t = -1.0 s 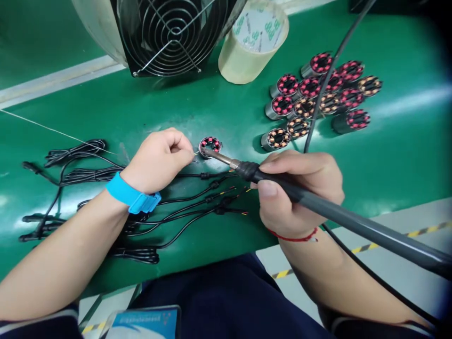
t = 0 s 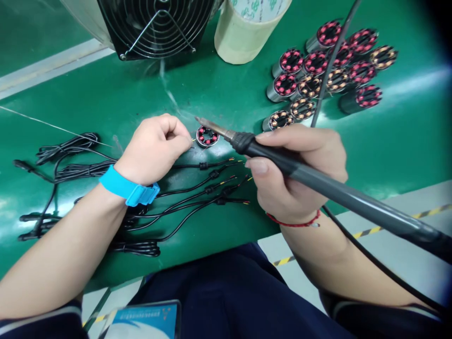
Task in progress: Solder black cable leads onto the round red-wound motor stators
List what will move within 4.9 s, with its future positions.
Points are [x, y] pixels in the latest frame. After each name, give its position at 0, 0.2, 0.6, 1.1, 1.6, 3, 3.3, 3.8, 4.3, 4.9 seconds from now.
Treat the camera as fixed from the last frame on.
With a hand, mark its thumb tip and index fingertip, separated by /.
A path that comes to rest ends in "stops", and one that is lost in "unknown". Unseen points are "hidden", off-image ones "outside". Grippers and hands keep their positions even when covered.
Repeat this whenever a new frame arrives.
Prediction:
soldering iron: [311, 177] [315, 183] [315, 185] [303, 157] [225, 134] [231, 135] [234, 131] [231, 139] [233, 139] [316, 207]
bundled black cable: [69, 149] [70, 149] [70, 149] [66, 150] [60, 153] [50, 154] [51, 156] [57, 153] [63, 152] [66, 151]
thin silver solder wire: [67, 130] [68, 130] [69, 131] [64, 128] [48, 124] [3, 78] [1, 81] [20, 87] [40, 98] [50, 105]
right hand: [253, 164]/[253, 146] [259, 168]/[257, 153] [258, 170]/[257, 157] [235, 144]/[228, 110] [201, 141]/[191, 113] [199, 145]/[199, 108] [202, 143]/[204, 108] [203, 146]/[195, 114] [201, 144]/[195, 110] [250, 178]/[264, 169]

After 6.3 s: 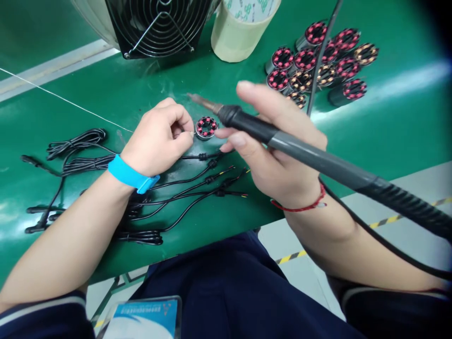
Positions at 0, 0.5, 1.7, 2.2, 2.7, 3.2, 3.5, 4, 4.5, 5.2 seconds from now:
soldering iron: [290, 145] [228, 129] [211, 133] [217, 122] [222, 125] [213, 125] [217, 125] [228, 126] [235, 124] [300, 126]
red-wound motor stator: [206, 128] [203, 128] [200, 129] [200, 136] [200, 135] [198, 135] [200, 138] [201, 143] [204, 139] [205, 133]
bundled black cable: [78, 143] [71, 142] [63, 149] [59, 151] [60, 148] [59, 150] [66, 148] [75, 142] [85, 133] [68, 142]
thin silver solder wire: [74, 105] [50, 93] outside outside outside outside outside [23, 105] [54, 105] [31, 103]
left hand: [187, 135]/[187, 138] [185, 137]/[187, 138] [190, 127]/[183, 134] [188, 126]/[181, 131] [188, 124]/[184, 129] [191, 123]/[186, 131] [189, 127]/[184, 132] [191, 129]/[186, 128] [194, 126]/[189, 131] [187, 123]/[185, 135]
right hand: [234, 133]/[233, 97] [206, 136]/[196, 109] [197, 135]/[185, 102] [201, 125]/[192, 96] [204, 124]/[196, 91] [199, 129]/[188, 97] [199, 126]/[192, 95] [200, 130]/[197, 97] [203, 127]/[200, 95] [237, 123]/[233, 93]

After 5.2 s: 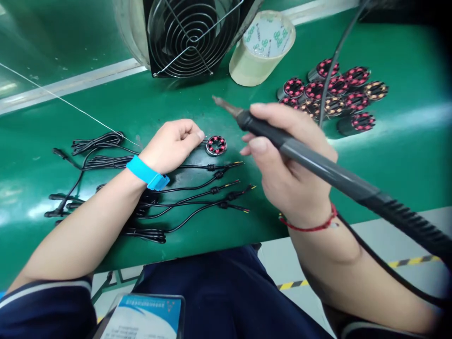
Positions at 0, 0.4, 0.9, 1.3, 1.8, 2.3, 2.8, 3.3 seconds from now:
soldering iron: [300, 154] [304, 177] [297, 175] [293, 175] [300, 166] [294, 111] [233, 135] [240, 139]
thin silver solder wire: [78, 109] [89, 115] [109, 122] [113, 125] [113, 123] [75, 109] [79, 112] [90, 116]
right hand: [246, 144]/[244, 119] [254, 158]/[259, 151] [255, 159]/[258, 151] [251, 159]/[254, 153] [258, 151]/[263, 138] [262, 105]/[261, 80] [215, 137]/[211, 109] [220, 141]/[217, 109]

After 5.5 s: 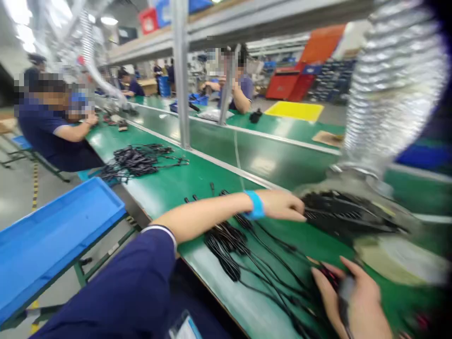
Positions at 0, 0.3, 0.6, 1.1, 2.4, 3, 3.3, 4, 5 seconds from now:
soldering iron: [345, 299] [348, 296] [347, 295] [374, 304] outside [398, 309] [358, 293] [332, 281] [346, 289]
red-wound motor stator: [331, 277] [329, 278] [328, 278] [286, 216] [295, 214] stops
copper-wound motor stator: outside outside outside outside outside outside [326, 270] [303, 263] [319, 266]
bundled black cable: [244, 215] [239, 200] [236, 197] [227, 173] [229, 170] stops
thin silver solder wire: [237, 158] [237, 158] [237, 158] [237, 158] [334, 196] [311, 192] [309, 195] [324, 206] [346, 217]
left hand: [290, 219]/[290, 223] [230, 205]/[231, 201] [234, 195]/[235, 191] [228, 174]/[228, 168] [301, 250]/[290, 250] [297, 243]/[294, 246] [299, 245]/[295, 245] [300, 251]/[289, 249] [311, 266]/[307, 264]
right hand: [311, 267]/[332, 258] [318, 270]/[337, 259] [320, 272]/[339, 261] [336, 272]/[358, 263] [429, 327]/[447, 308] [364, 295]/[381, 275] [331, 281]/[347, 262] [305, 272]/[321, 253] [313, 268]/[332, 254]

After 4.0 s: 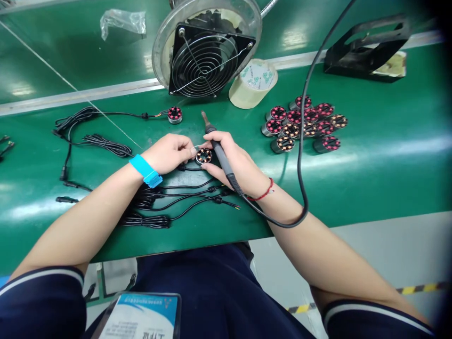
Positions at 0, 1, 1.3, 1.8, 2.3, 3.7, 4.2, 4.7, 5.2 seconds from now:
soldering iron: [221, 156] [228, 159] [229, 159] [228, 154] [231, 154] [246, 150] [251, 149] [250, 148] [246, 157]
copper-wound motor stator: [203, 156] [210, 152] [211, 151] [212, 151] [212, 152] [220, 151] stops
bundled black cable: [108, 145] [108, 145] [108, 145] [108, 145] [108, 145] [111, 145] [120, 148] stops
thin silver solder wire: hidden hidden hidden hidden [127, 108] [134, 87] hidden hidden hidden
left hand: [195, 152]/[188, 158] [204, 161]/[202, 160] [198, 151]/[200, 156] [194, 149]/[195, 153] [198, 152]/[196, 159] [197, 165]/[191, 165] [208, 161]/[200, 160] [207, 150]/[200, 169] [211, 161]/[207, 166]
right hand: [205, 166]/[205, 140] [206, 162]/[209, 137] [204, 161]/[212, 134] [209, 161]/[212, 134] [212, 163]/[214, 133] [226, 153]/[224, 130] [218, 149]/[225, 123] [217, 148]/[228, 123] [213, 156]/[222, 132]

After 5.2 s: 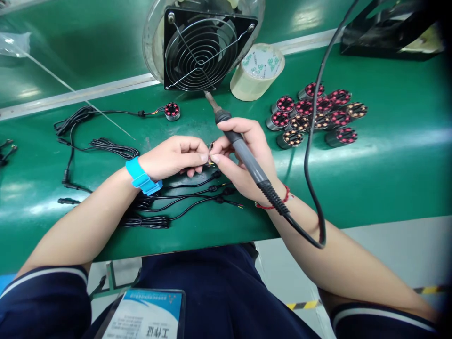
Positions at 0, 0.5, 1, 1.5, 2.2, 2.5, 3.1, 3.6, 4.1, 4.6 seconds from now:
soldering iron: [245, 155] [300, 147] [294, 153] [291, 153] [290, 153] [290, 153] [279, 153] [234, 155] [232, 150] [237, 147]
thin silver solder wire: [85, 100] [97, 105] [108, 115] [111, 118] [108, 115] [109, 115] [107, 113] [102, 112] [90, 104] [97, 98]
left hand: [209, 160]/[205, 165] [198, 151]/[198, 156] [200, 150]/[199, 155] [199, 150]/[199, 154] [198, 149]/[199, 154] [198, 149]/[198, 153] [197, 149]/[199, 153] [199, 149]/[198, 154] [196, 148]/[194, 145] [201, 149]/[197, 150]
right hand: [209, 155]/[219, 129] [252, 131]/[257, 124] [252, 139]/[251, 148] [251, 140]/[249, 149] [252, 140]/[251, 150] [251, 140]/[250, 149] [237, 143]/[235, 134] [212, 150]/[207, 130] [211, 151]/[206, 127] [205, 148]/[209, 124]

